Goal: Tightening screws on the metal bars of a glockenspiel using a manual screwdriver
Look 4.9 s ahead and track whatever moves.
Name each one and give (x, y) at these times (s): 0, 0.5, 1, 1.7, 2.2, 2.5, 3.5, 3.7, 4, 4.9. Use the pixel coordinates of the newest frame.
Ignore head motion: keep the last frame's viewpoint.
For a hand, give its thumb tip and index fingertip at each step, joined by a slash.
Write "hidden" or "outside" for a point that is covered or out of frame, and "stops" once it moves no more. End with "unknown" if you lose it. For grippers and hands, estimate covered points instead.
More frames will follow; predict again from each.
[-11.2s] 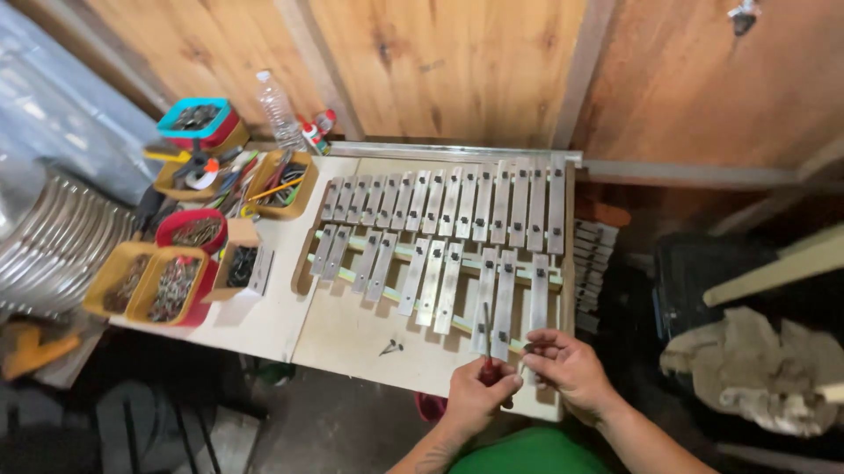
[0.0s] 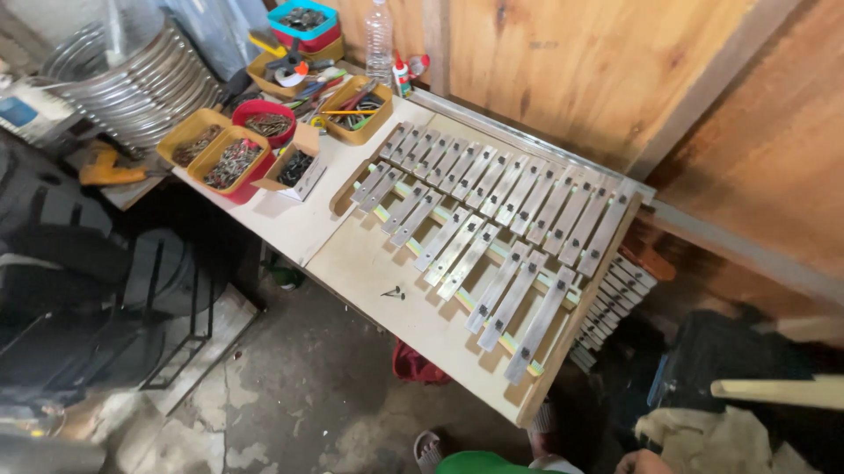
red-handled screwdriver: hidden hidden outside (431, 324) (457, 257) (456, 255) (459, 248) (457, 250) (455, 251) (444, 255)

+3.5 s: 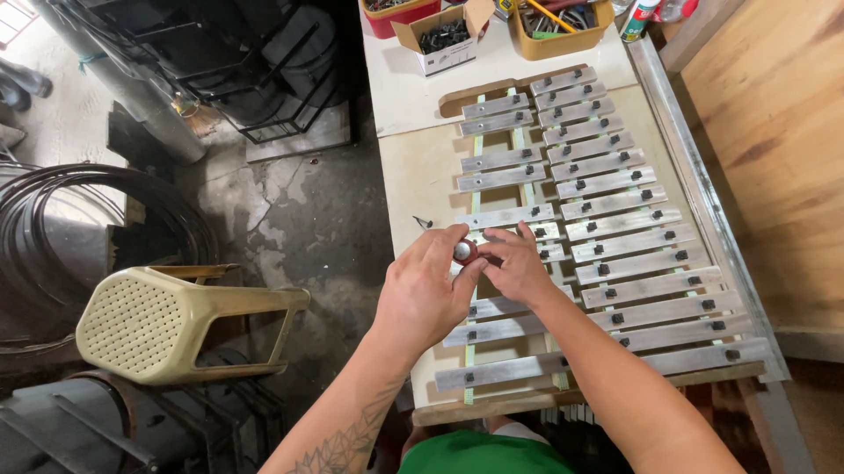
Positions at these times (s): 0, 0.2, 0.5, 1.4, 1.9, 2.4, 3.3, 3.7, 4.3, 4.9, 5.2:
red-handled screwdriver: (466, 252) (465, 250) (463, 249) (453, 243) (469, 241) (471, 244) (475, 247) (481, 244) (485, 238) hidden hidden
left hand: (481, 259)/(466, 229) (479, 258)/(464, 227) (479, 256)/(464, 227) (471, 248)/(447, 222) (493, 246)/(459, 234) (493, 249)/(462, 234) (496, 251)/(467, 237) (500, 249)/(469, 242) (493, 245)/(470, 243) (489, 252)/(475, 247) (489, 253)/(478, 243)
right hand: (473, 264)/(474, 256) (472, 262)/(474, 257) (471, 260)/(476, 259) (476, 266)/(476, 260) (475, 264)/(478, 261) (480, 263)/(479, 267) (483, 263)/(479, 263) (484, 261)/(482, 265) (478, 262)/(480, 269) (476, 266)/(488, 269) (475, 267)/(490, 271)

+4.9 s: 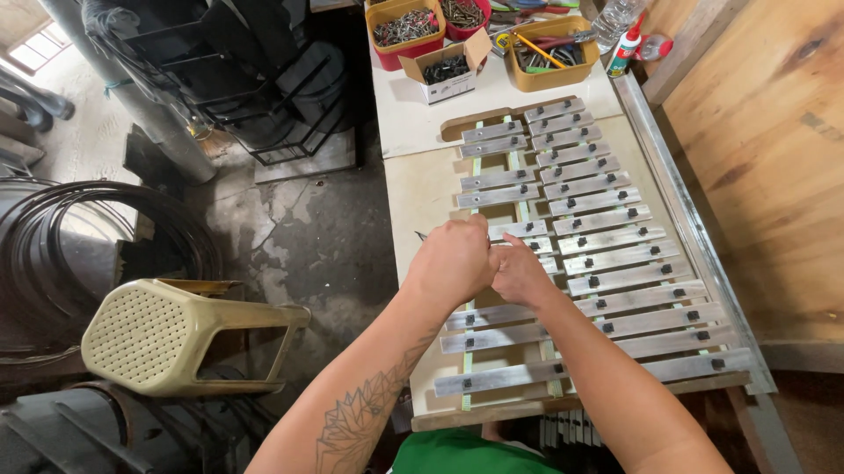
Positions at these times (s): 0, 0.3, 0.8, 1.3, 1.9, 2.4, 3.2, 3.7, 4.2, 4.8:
left hand: (489, 254)/(475, 250) (488, 255)/(478, 246) (503, 245)/(489, 225) (501, 243)/(474, 242) (487, 250)/(479, 242) (505, 246)/(486, 231) (483, 245)/(483, 240) (506, 254)/(485, 232) (487, 239)/(478, 246) (486, 241)/(488, 246)
right hand: (476, 275)/(487, 278) (475, 276)/(489, 279) (481, 273)/(487, 269) (478, 274)/(484, 269) (493, 277)/(493, 282) (488, 273)/(496, 274) (482, 271)/(490, 279) (491, 272)/(497, 279) (481, 267)/(488, 273) (495, 274)/(501, 282)

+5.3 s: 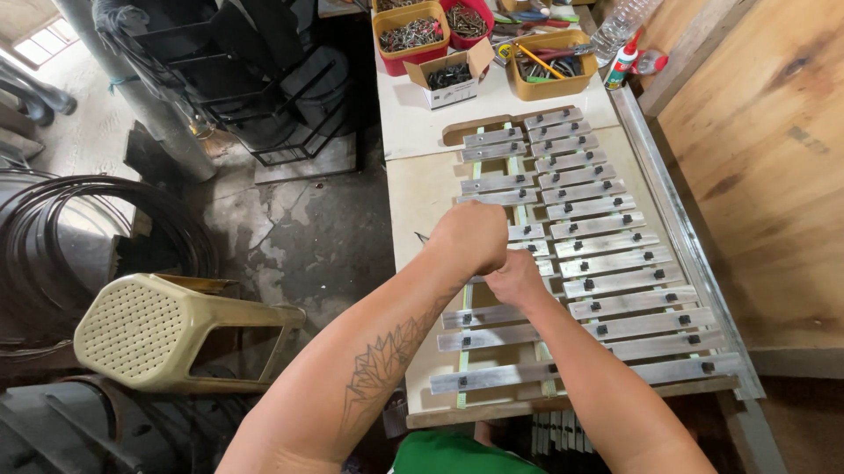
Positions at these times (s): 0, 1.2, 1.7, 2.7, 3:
left hand: (492, 245)/(487, 246) (493, 239)/(482, 237) (483, 248)/(484, 244) (476, 253)/(475, 244) (494, 248)/(488, 253)
right hand: (487, 268)/(493, 275) (474, 262)/(474, 258) (472, 268)/(477, 272) (471, 265)/(471, 263) (483, 271)/(488, 273)

